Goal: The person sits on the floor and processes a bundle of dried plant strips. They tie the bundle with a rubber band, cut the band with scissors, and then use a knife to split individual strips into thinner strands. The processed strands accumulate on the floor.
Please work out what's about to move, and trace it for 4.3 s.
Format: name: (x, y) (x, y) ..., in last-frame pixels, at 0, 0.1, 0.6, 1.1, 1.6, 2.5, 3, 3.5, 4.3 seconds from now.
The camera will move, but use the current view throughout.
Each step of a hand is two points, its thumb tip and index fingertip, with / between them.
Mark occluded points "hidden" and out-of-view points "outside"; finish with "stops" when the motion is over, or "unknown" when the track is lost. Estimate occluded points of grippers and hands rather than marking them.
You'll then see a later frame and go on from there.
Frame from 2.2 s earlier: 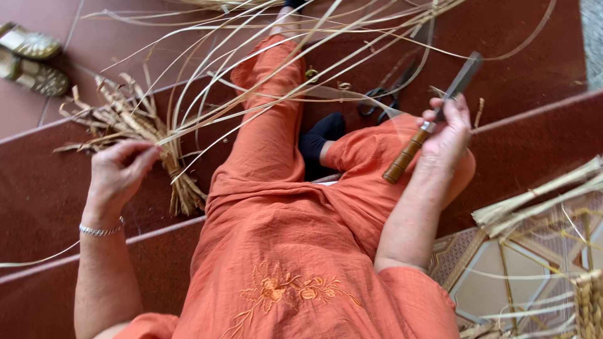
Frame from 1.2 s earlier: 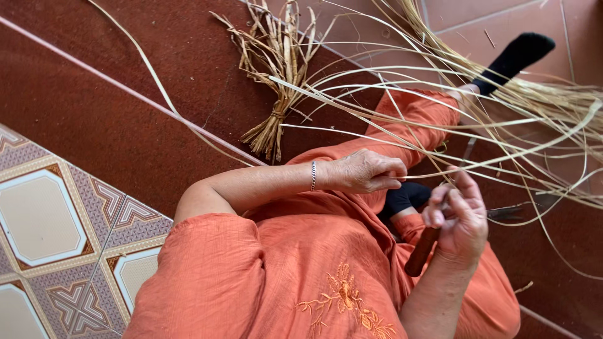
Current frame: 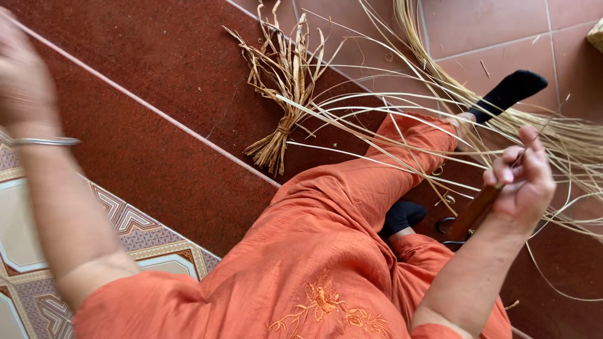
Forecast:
wooden-handled knife: (490, 193) (498, 198) (458, 262) (439, 272) (432, 270) (467, 286) (395, 255) (385, 253) (410, 256)
long pale plant strip: (151, 64) (127, 50) (194, 112) (248, 142) stops
long pale plant strip: hidden hidden hidden (428, 195) (475, 228) (488, 270) (490, 264) (483, 269) (461, 259)
left hand: (47, 26)/(73, 40) (124, 58)/(137, 69) (184, 108)/(179, 95) (373, 162)/(377, 160) (398, 197)/(393, 194) (365, 220)/(365, 219) (379, 239)/(382, 236) (375, 241)/(379, 240) (353, 236)/(359, 234)
right hand: (534, 154)/(529, 140) (525, 181)/(518, 168) (485, 256)/(481, 237) (464, 267)/(462, 247) (451, 261)/(449, 240) (487, 280)/(493, 263) (403, 254)/(402, 239) (391, 254)/(390, 238) (416, 256)/(415, 250)

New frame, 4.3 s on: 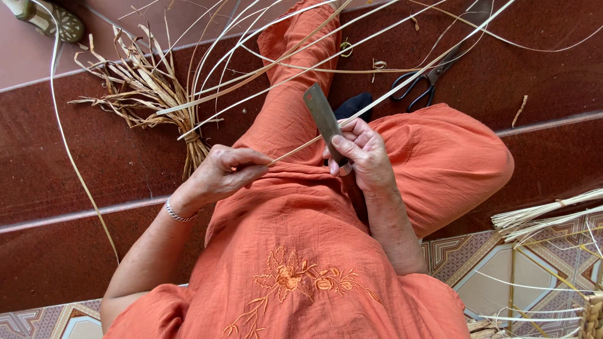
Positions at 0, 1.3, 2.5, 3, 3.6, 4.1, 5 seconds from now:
wooden-handled knife: (334, 141) (332, 136) (375, 129) (383, 127) (342, 139) (353, 136) (359, 133)
long pale plant strip: (377, 102) (366, 94) (360, 110) (363, 108) (364, 101) (342, 120) (342, 118)
left hand: (265, 170)/(270, 163) (238, 165)/(237, 133) (246, 158)/(247, 154) (192, 166)/(200, 162) (306, 136)/(304, 130) (299, 141)/(294, 146) (253, 158)/(258, 156)
right hand: (337, 136)/(334, 131) (332, 119)/(334, 112) (380, 107)/(383, 100) (388, 104)/(391, 98) (343, 119)/(348, 114) (356, 118)/(360, 112) (363, 114)/(367, 107)

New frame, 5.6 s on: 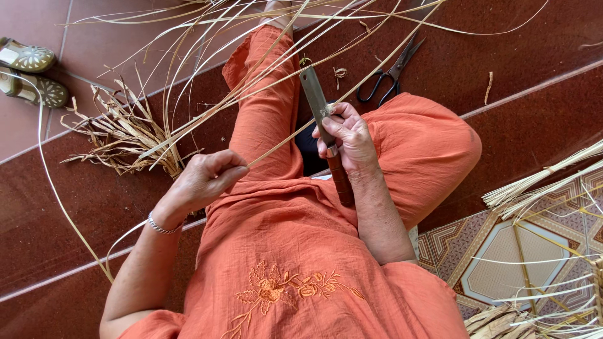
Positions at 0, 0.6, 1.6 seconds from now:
wooden-handled knife: (327, 137) (344, 127) (357, 122)
left hand: (245, 171)/(245, 172) (214, 191)/(215, 191) (153, 205)/(159, 201)
right hand: (329, 118)/(331, 111) (346, 108)/(348, 101) (361, 101)/(363, 92)

